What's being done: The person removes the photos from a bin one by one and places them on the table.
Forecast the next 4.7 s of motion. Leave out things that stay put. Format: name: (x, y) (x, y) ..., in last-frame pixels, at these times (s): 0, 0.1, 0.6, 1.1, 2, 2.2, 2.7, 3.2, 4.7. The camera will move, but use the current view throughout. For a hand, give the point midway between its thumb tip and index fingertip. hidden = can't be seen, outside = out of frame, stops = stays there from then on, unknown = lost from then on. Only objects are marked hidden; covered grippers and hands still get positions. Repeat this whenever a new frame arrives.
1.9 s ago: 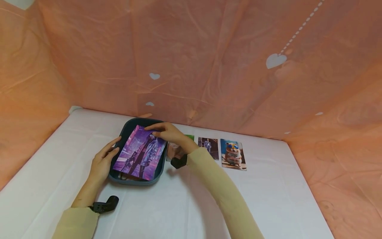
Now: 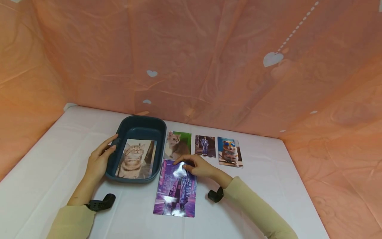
orange tabby cat photo: (136, 159) (136, 159) (136, 159) (136, 159) (136, 159) (136, 159) (136, 159) (136, 159) (143, 152)
right hand: (176, 165) (176, 166) (176, 167) (177, 156) (156, 132) (151, 131) (139, 136) (138, 137) (153, 132)

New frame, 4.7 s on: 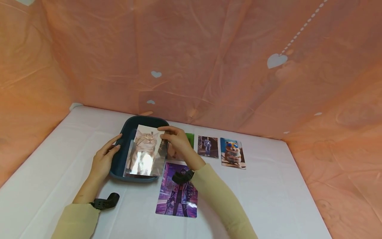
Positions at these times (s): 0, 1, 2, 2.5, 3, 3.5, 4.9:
orange tabby cat photo: (146, 152) (190, 172) (216, 185) (217, 184) (216, 184) (216, 185) (212, 189)
right hand: (157, 132) (194, 153) (217, 166) (219, 165) (222, 165) (224, 169) (211, 149)

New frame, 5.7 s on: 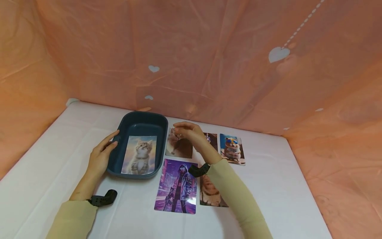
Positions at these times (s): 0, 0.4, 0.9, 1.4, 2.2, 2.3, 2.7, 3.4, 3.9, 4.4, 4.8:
pastel fluffy kitten photo: (140, 155) (140, 155) (140, 155) (140, 155) (138, 153) (137, 152) (137, 150) (150, 144) (166, 146) (185, 149) (200, 155)
right hand: (173, 128) (158, 122) (146, 122) (141, 126) (138, 133) (138, 132) (141, 128) (157, 123) (173, 126) (190, 130) (203, 135)

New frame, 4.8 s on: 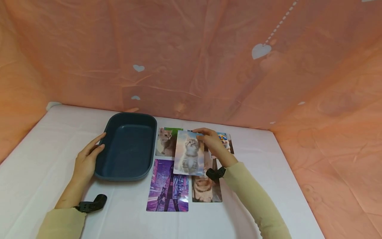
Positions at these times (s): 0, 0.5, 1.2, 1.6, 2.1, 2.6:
pastel fluffy kitten photo: (190, 153) (205, 160) (223, 170) (232, 176) (235, 179) (232, 180)
right hand: (192, 134) (204, 139) (220, 149) (228, 154) (233, 158) (232, 161)

